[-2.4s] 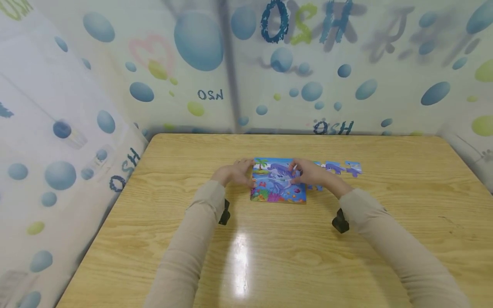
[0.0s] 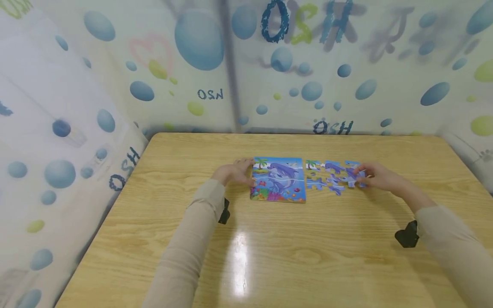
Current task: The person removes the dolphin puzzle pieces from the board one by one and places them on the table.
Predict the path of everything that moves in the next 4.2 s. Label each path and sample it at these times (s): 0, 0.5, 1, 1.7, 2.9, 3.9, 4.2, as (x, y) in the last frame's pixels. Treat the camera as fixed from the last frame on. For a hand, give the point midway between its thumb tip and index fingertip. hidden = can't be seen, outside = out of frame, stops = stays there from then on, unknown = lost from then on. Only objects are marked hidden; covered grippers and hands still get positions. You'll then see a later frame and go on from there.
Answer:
right hand: (351, 178) (355, 181) (358, 180) (340, 171) (263, 175) (257, 187) (258, 187)

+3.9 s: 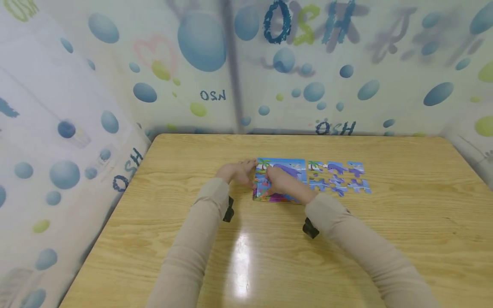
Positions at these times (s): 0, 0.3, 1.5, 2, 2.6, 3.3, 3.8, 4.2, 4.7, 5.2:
puzzle corner piece with green and orange coral: (262, 193) (262, 193) (296, 191) (317, 197) (320, 203) stops
right hand: (260, 187) (260, 187) (295, 182) (316, 189) (320, 199) (314, 193) (296, 188) (284, 185) (276, 187) (275, 193)

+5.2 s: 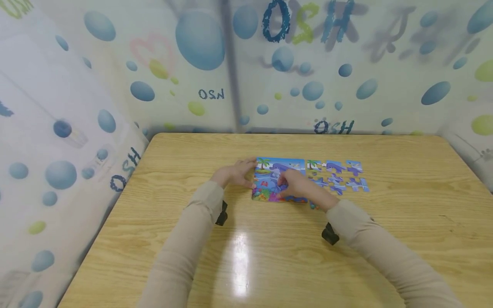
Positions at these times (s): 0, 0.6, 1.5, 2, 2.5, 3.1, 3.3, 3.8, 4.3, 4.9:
puzzle edge piece with magenta coral: (278, 196) (278, 195) (280, 193) (300, 191) (320, 190) (340, 200) (342, 203) stops
right hand: (274, 192) (271, 191) (277, 186) (296, 184) (318, 185) (336, 196) (338, 197) (343, 198) (327, 188) (292, 185)

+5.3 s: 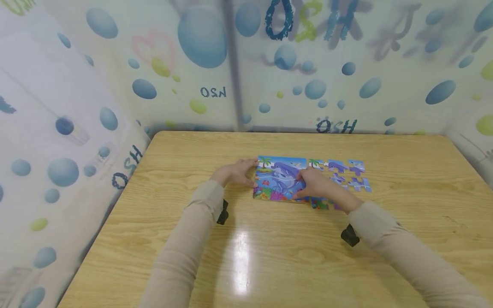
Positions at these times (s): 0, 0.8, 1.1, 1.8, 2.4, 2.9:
blue puzzle corner piece with red fish: (300, 194) (301, 192) (301, 191) (322, 186) (349, 195) hidden
right hand: (291, 189) (293, 184) (299, 181) (321, 181) (348, 184) unknown

